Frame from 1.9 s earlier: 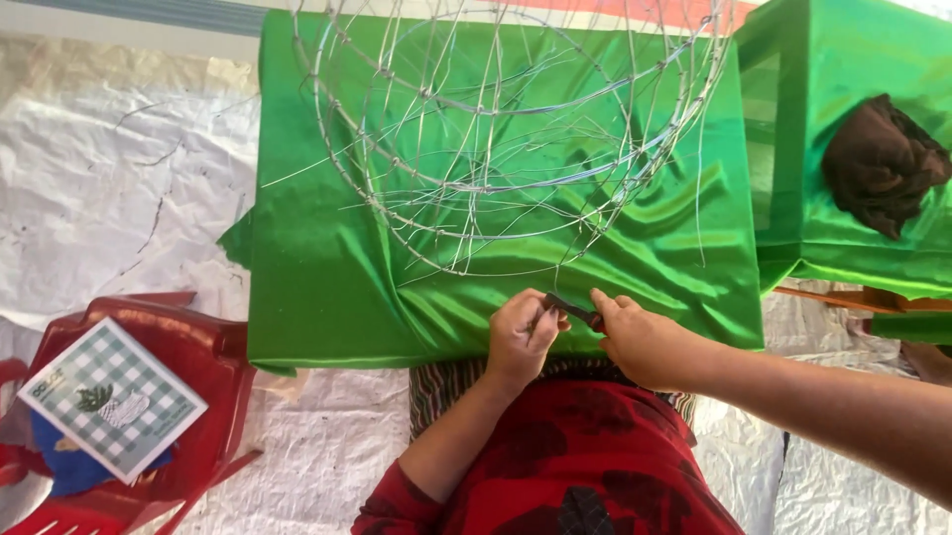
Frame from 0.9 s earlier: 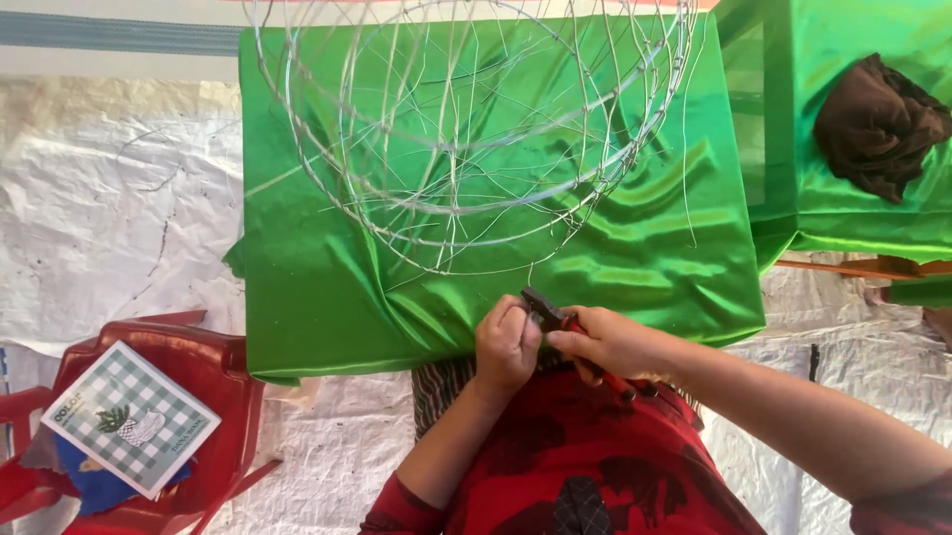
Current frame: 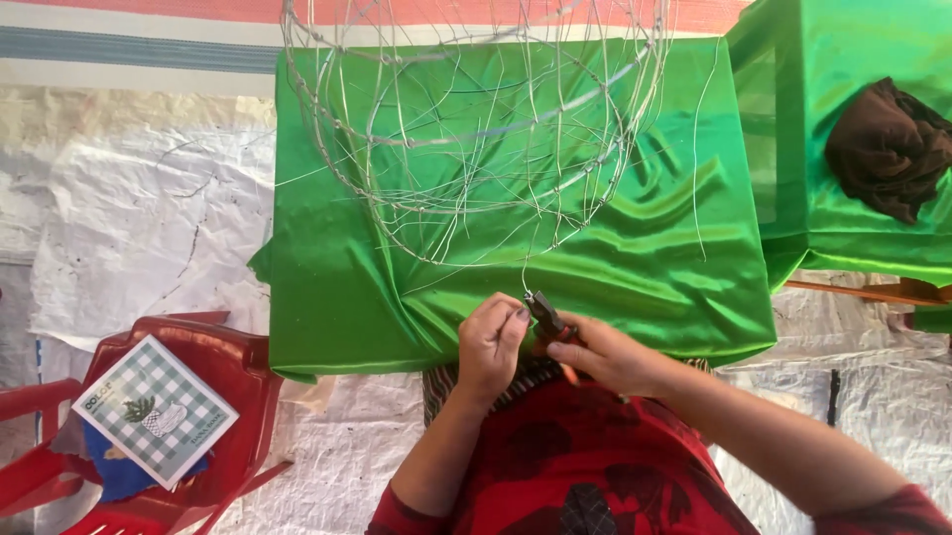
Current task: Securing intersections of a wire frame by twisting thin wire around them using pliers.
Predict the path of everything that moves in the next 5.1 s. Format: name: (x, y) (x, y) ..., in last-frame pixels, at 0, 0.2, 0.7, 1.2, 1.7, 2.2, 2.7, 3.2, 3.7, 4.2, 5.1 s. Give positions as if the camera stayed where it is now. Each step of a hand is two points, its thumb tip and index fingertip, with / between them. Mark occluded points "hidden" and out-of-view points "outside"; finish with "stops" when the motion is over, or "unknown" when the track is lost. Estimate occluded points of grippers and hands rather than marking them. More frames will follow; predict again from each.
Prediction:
red and black pliers: (555, 330) (541, 324) (527, 318) (525, 315) (525, 314) (528, 316) (524, 315) (516, 304) (513, 299) (503, 298) (505, 304)
rounded wire frame: (473, 111) (470, 102) (472, 93) (474, 92) (466, 95) (482, 100) (472, 89) (478, 89) (480, 91) (480, 89) (475, 81)
left hand: (524, 308)/(522, 337) (520, 300)/(520, 333) (509, 296)/(507, 342) (502, 296)/(499, 338) (494, 304)/(477, 330) (491, 306)/(468, 319) (488, 300)/(487, 321) (481, 301)/(481, 327) (479, 291)/(478, 303) (472, 290)/(472, 298) (467, 293)/(480, 309)
right hand: (548, 349)/(530, 331) (534, 344)/(520, 333) (519, 337)/(510, 330) (513, 338)/(510, 329) (514, 336)/(509, 314) (520, 340)/(515, 306) (519, 335)/(506, 331) (515, 336)/(507, 323) (502, 322)/(490, 291) (486, 321)/(482, 278) (496, 337)/(486, 309)

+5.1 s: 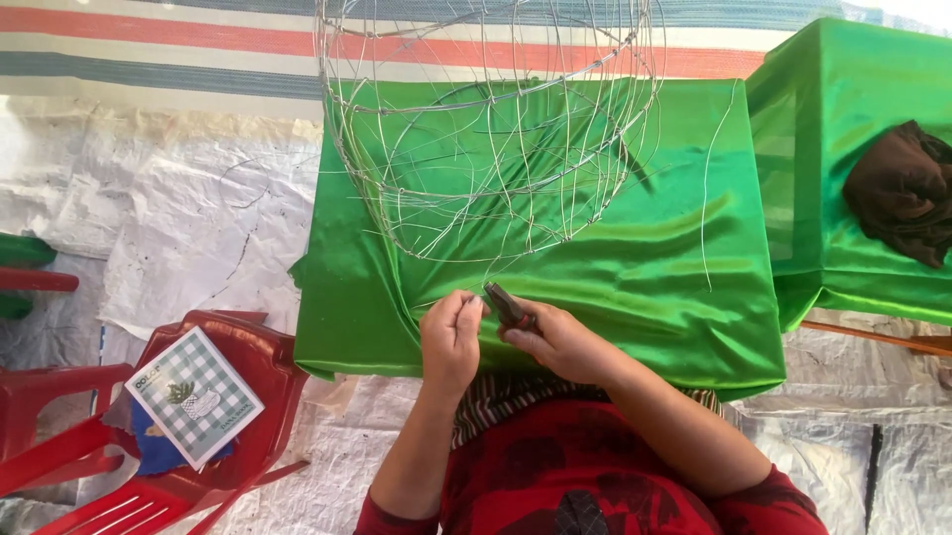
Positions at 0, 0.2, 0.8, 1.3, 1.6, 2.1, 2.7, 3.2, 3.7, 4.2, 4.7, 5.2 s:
red and black pliers: (510, 312) (511, 315) (537, 336) (633, 310) (622, 274) (638, 255) (634, 258) (631, 259) (630, 255) (628, 258) (629, 260) (621, 265)
rounded wire frame: (489, 110) (495, 120) (495, 120) (490, 103) (501, 67) (498, 52) (487, 52) (475, 43) (483, 53) stops
left hand: (473, 298)/(485, 315) (480, 306)/(494, 316) (531, 290)/(541, 263) (565, 267)/(569, 250) (611, 238)/(610, 221) (632, 233)/(621, 216) (623, 229)/(613, 228) (613, 223)/(603, 224) (615, 231)/(605, 230) (615, 230)/(605, 229) (618, 230)/(607, 229) (607, 231)/(595, 233)
right hand: (498, 342)/(493, 316) (498, 342)/(493, 312) (535, 362)/(527, 331) (619, 337)/(635, 277) (604, 285)/(642, 243) (621, 257)/(674, 223) (615, 264)/(646, 229) (610, 276)/(613, 258) (608, 267)/(628, 233) (610, 269)/(625, 235) (606, 271)/(609, 270) (602, 279)/(608, 265)

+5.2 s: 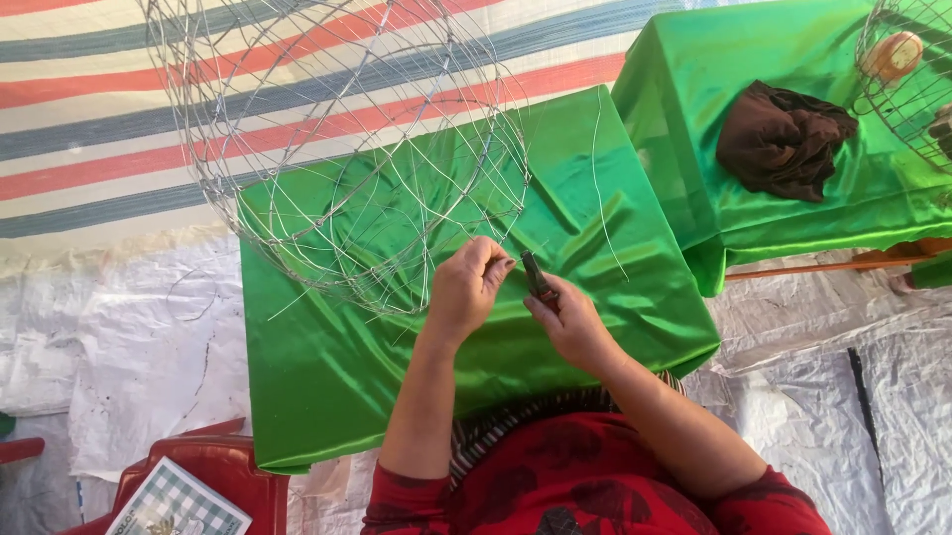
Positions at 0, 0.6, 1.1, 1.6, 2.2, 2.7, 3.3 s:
red and black pliers: (540, 284) (551, 303) (582, 306) (563, 276) (571, 258) (572, 274) (564, 329)
rounded wire frame: (342, 138) (360, 144) (355, 144) (364, 149) stops
left hand: (510, 260)/(501, 264) (510, 280)/(502, 285) (503, 289)/(497, 289) (505, 277)/(495, 279) (514, 268)/(503, 276) (517, 277)/(506, 276) (520, 286)/(508, 288)
right hand: (526, 302)/(529, 287) (541, 322)/(541, 303) (582, 330)/(577, 276) (581, 274)/(547, 239) (582, 245)/(540, 234) (595, 259)/(552, 243) (556, 350)/(542, 324)

